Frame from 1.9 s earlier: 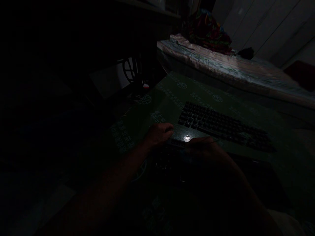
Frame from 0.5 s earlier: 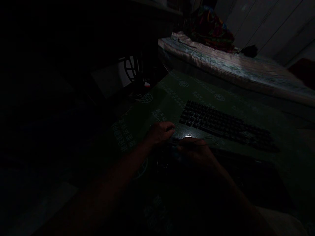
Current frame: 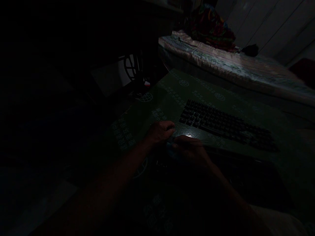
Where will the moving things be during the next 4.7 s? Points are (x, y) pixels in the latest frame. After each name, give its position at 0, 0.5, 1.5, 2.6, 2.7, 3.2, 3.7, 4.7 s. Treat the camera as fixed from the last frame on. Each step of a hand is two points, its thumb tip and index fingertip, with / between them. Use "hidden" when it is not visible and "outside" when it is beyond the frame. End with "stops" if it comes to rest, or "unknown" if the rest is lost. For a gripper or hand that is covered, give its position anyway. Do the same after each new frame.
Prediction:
small blue cleaning brush: (172, 146) (173, 148) (178, 151) (186, 150) (192, 151) (183, 148) (184, 151) (178, 151)
left hand: (173, 130)/(175, 129) (173, 130)/(175, 129) (173, 130)/(175, 129) (177, 133)/(176, 131) (177, 133)/(176, 131) (179, 138)/(177, 133) stops
right hand: (174, 146)/(173, 148) (175, 150)/(175, 151) (181, 151)/(181, 150) (187, 152)/(188, 152) (190, 151)/(191, 152) (184, 148)/(185, 150) (184, 150)/(186, 152) (179, 147)/(180, 148)

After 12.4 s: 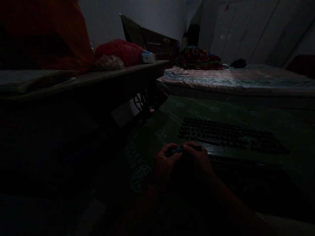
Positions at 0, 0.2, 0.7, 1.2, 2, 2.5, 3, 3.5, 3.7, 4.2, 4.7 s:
small blue cleaning brush: (178, 150) (177, 150) (178, 151) (177, 153) (181, 161) hidden hidden hidden hidden hidden (171, 170)
left hand: (182, 154)/(178, 147) (180, 154)/(178, 146) (182, 155)/(178, 147) (182, 158)/(179, 150) (173, 147)/(173, 147) (178, 154)/(177, 155) stops
right hand: (184, 146)/(183, 147) (182, 147)/(180, 144) (184, 148)/(182, 152) (182, 153)/(181, 154) (181, 163)/(181, 164) (180, 168)/(178, 169) (178, 167)/(172, 167) (176, 174)/(171, 176) (175, 174)/(168, 174) (172, 177)/(167, 177) (173, 180)/(169, 181)

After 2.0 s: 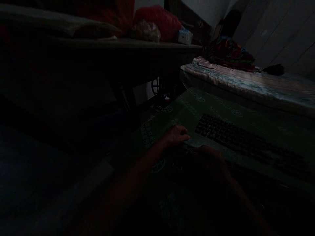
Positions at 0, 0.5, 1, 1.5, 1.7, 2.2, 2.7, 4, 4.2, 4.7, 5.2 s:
small blue cleaning brush: (195, 153) hidden hidden hidden hidden hidden (183, 159) (179, 165) hidden hidden hidden
left hand: (189, 138)/(187, 138) (191, 147)/(189, 147) (192, 146)/(189, 147) stops
right hand: (195, 155)/(194, 157) (193, 160)/(189, 160) (191, 159)/(185, 157) (188, 164)/(182, 165) (187, 164)/(180, 162) (184, 166)/(178, 165) (184, 169)/(180, 169) (182, 173)/(177, 172) (183, 172)/(178, 172) (183, 170)/(179, 168) (184, 172)/(181, 171)

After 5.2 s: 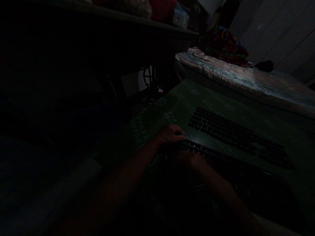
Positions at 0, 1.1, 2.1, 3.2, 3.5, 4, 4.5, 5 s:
right hand: (176, 166)/(174, 165) (186, 159)/(185, 165) (193, 168)/(188, 166) (186, 166)/(183, 168) (196, 159)/(194, 161) (187, 161)/(183, 159) (189, 160)/(187, 161) (200, 168)/(199, 173)

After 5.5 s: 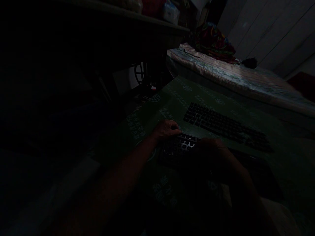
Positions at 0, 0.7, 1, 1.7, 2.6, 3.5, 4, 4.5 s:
right hand: (198, 153)/(199, 159) (195, 153)/(195, 157) (199, 149)/(198, 153) (199, 149)/(197, 154) (194, 148)/(192, 150) (194, 145)/(192, 148) (193, 147)/(191, 148) (190, 146)/(190, 148)

